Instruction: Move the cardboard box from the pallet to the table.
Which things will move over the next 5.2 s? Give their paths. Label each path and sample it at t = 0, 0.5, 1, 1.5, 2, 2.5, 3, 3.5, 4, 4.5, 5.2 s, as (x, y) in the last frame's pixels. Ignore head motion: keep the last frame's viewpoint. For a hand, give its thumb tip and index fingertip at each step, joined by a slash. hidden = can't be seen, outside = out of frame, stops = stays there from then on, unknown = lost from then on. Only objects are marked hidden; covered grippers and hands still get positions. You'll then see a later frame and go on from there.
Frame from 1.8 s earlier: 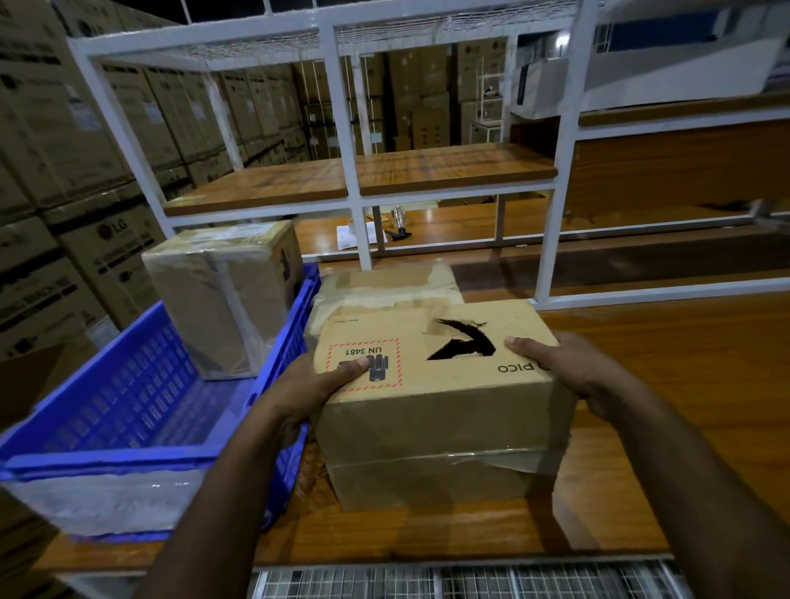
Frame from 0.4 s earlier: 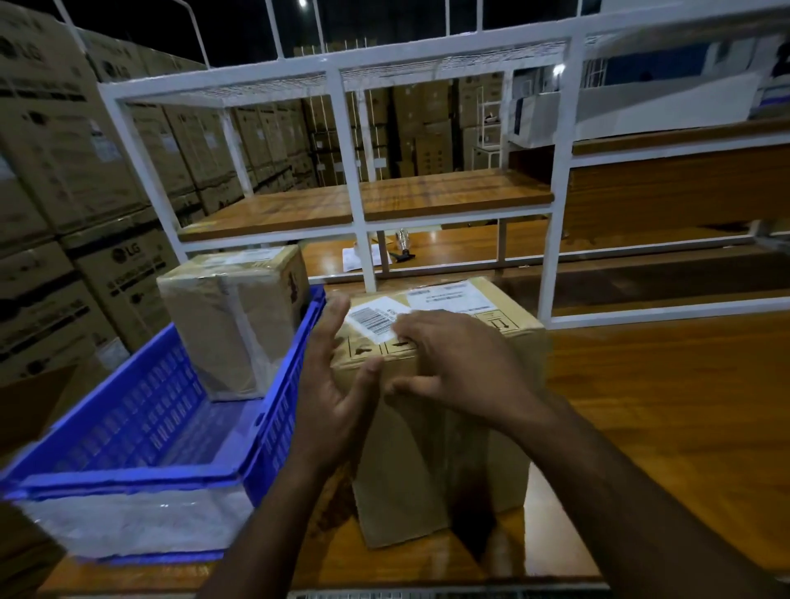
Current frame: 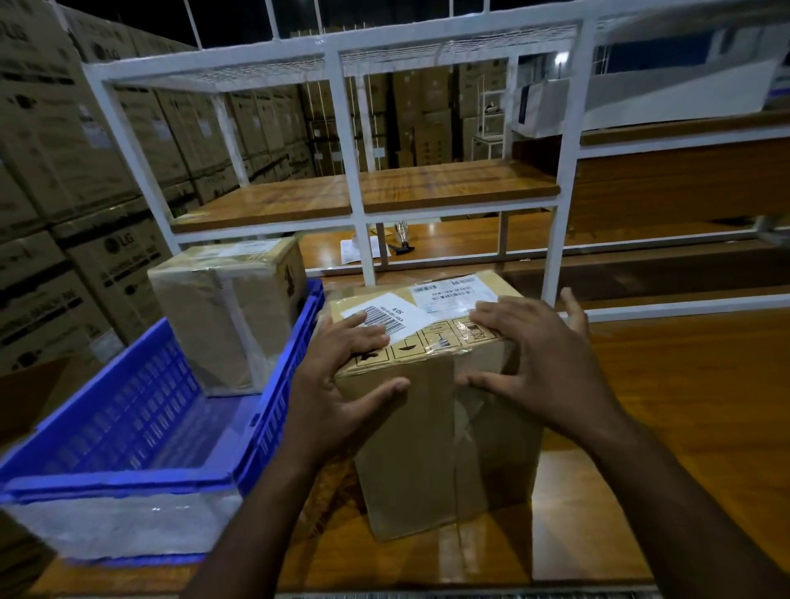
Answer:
PICO cardboard box with torn hole: (441, 401) (437, 401) (442, 397) (442, 304) (450, 314) (433, 279) (430, 346) (396, 404) (424, 427) (458, 409) (446, 336)
left hand: (407, 379)/(388, 339) (403, 379)/(367, 321) (405, 490)/(371, 451) (369, 408)/(331, 342) (376, 357)/(329, 290) (310, 320)/(307, 277) (310, 325)/(281, 260) (363, 414)/(306, 392) (329, 403)/(315, 377) (372, 369)/(326, 362) (322, 294)/(319, 277)
right hand: (456, 375)/(466, 311) (460, 381)/(488, 303) (490, 491)/(506, 438) (548, 332)/(545, 284) (541, 305)/(547, 254) (559, 255)/(558, 213) (539, 237)/(525, 211) (456, 271)/(464, 262) (499, 309)/(466, 310) (567, 339)/(596, 330) (582, 302)/(559, 267)

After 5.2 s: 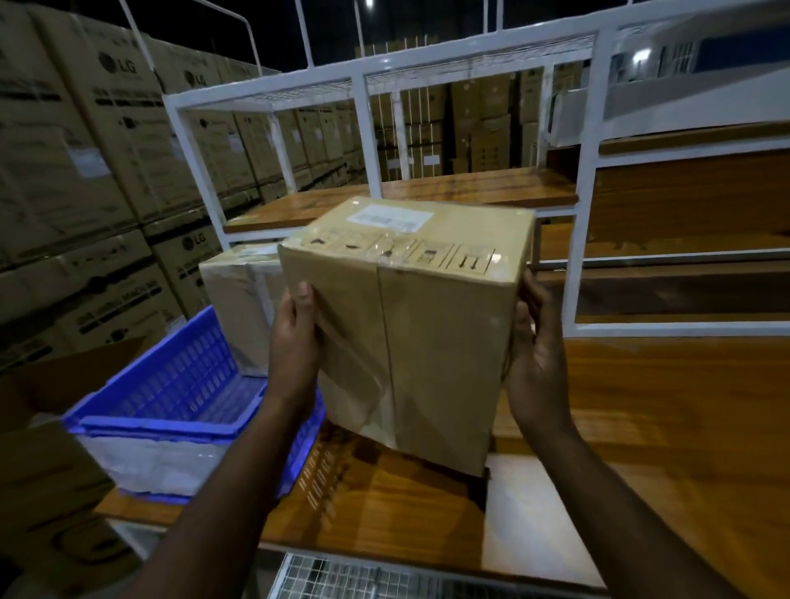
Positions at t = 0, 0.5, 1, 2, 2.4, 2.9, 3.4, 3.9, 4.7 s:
PICO cardboard box with torn hole: (407, 327) (269, 250) (140, 234) (201, 319) (206, 337) (207, 334) (208, 334) (215, 336) (198, 336)
left hand: (302, 284)/(311, 272) (147, 214)/(150, 200) (35, 203)/(47, 198) (105, 280)/(156, 282) (129, 291)/(170, 298) (140, 285)/(142, 286) (157, 286)/(171, 286) (208, 279)/(213, 269) (170, 271)/(193, 276)
right hand: (523, 302)/(521, 271) (375, 199)/(380, 168) (215, 194)/(233, 166) (232, 286)/(270, 270) (220, 326)/(275, 284) (220, 325)/(278, 271) (215, 308)/(242, 283) (193, 309)/(242, 269) (186, 280)/(206, 279)

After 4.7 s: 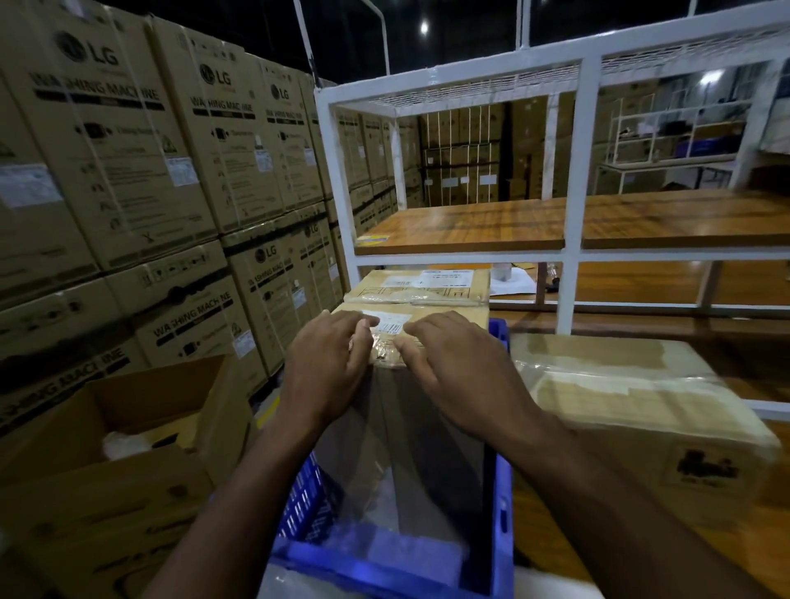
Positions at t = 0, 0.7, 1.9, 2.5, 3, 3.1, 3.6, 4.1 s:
left hand: (362, 318)/(375, 322) (310, 469)/(299, 533) unknown
right hand: (398, 336)/(405, 331) (386, 503)/(389, 487) unknown

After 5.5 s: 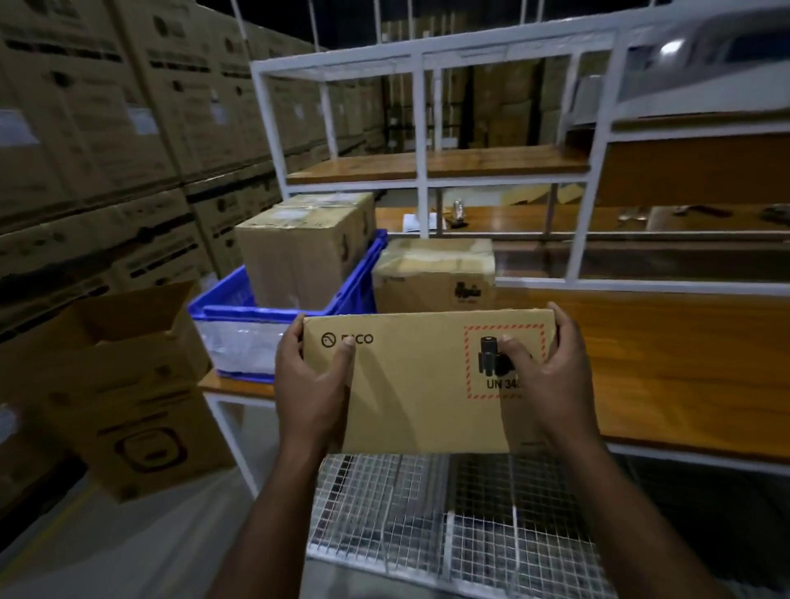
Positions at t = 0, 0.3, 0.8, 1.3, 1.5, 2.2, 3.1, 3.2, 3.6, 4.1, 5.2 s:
PICO cardboard box with pale tape strip: (430, 383) (445, 343) (450, 336) (456, 344) (455, 345) (455, 347) (462, 321) (460, 323) (460, 328) (459, 326) (460, 348)
left hand: (347, 337)/(303, 313) (379, 309)/(350, 291) (391, 308)/(366, 305) (410, 317)/(392, 318) (411, 314)/(394, 316) (418, 288)/(396, 297) (388, 250)/(396, 278) (395, 266)/(393, 280) (418, 274)/(408, 281) (413, 276)/(405, 275) (424, 301)/(406, 303)
right hand: (507, 335)/(552, 301) (512, 310)/(540, 296) (503, 320)/(536, 315) (486, 321)/(504, 311) (483, 308)/(503, 307) (478, 287)/(505, 300) (529, 254)/(542, 275) (523, 271)/(539, 278) (482, 270)/(519, 272) (493, 275)/(520, 266) (486, 309)/(525, 305)

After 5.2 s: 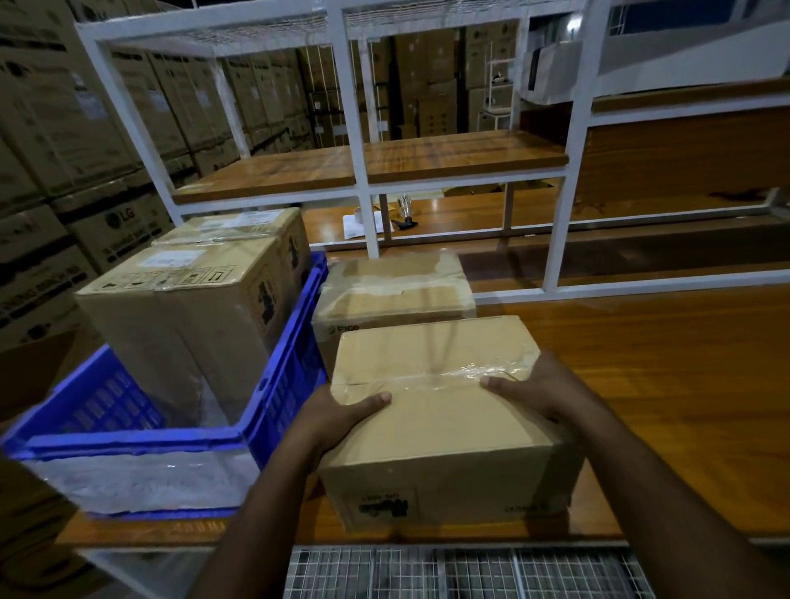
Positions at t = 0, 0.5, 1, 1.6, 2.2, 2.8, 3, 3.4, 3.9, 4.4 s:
PICO cardboard box with pale tape strip: (444, 420) (449, 415) (444, 416) (450, 379) (444, 386) (445, 383) (444, 384) (450, 371) (489, 358) (450, 368)
left hand: (395, 390)/(364, 376) (380, 372)/(341, 373) (380, 362)/(349, 374) (325, 303)/(322, 343) (367, 325)/(354, 330) (376, 322)/(358, 321) (374, 322)/(358, 321) (367, 343)/(335, 331) (369, 370)/(387, 380) (405, 309)/(367, 251)
right hand: (479, 378)/(523, 356) (483, 353)/(523, 352) (483, 346)/(513, 355) (529, 283)/(555, 290) (503, 320)/(515, 322) (496, 316)/(504, 320) (496, 312)/(503, 324) (517, 316)/(521, 311) (461, 310)/(465, 225) (393, 322)/(397, 252)

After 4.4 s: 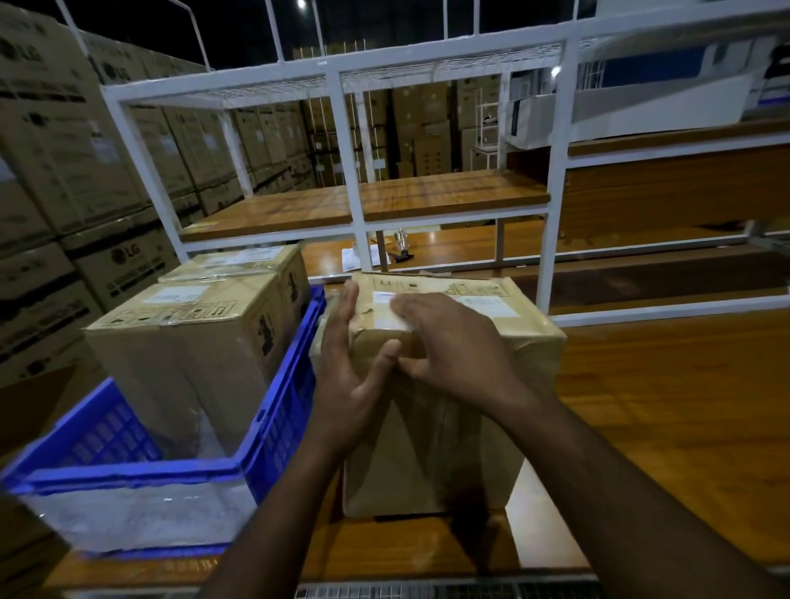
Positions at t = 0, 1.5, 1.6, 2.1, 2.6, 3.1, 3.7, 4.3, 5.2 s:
PICO cardboard box with pale tape strip: (438, 395) (428, 393) (428, 394) (435, 326) (441, 338) (436, 339) (455, 342) (512, 287) (549, 367)
left hand: (394, 340)/(360, 287) (397, 455)/(357, 407) (402, 474)/(367, 427) (383, 417)/(348, 376) (390, 366)/(343, 316) (384, 358)/(330, 306) (369, 339)/(349, 304) (442, 342)/(353, 262) (454, 381)/(423, 373)
right hand: (384, 352)/(387, 287) (477, 428)/(524, 364) (474, 463)/(495, 417) (506, 376)/(512, 346) (507, 362)/(536, 287) (499, 344)/(527, 284) (574, 283)/(551, 268) (585, 259)/(578, 190) (654, 338)/(666, 360)

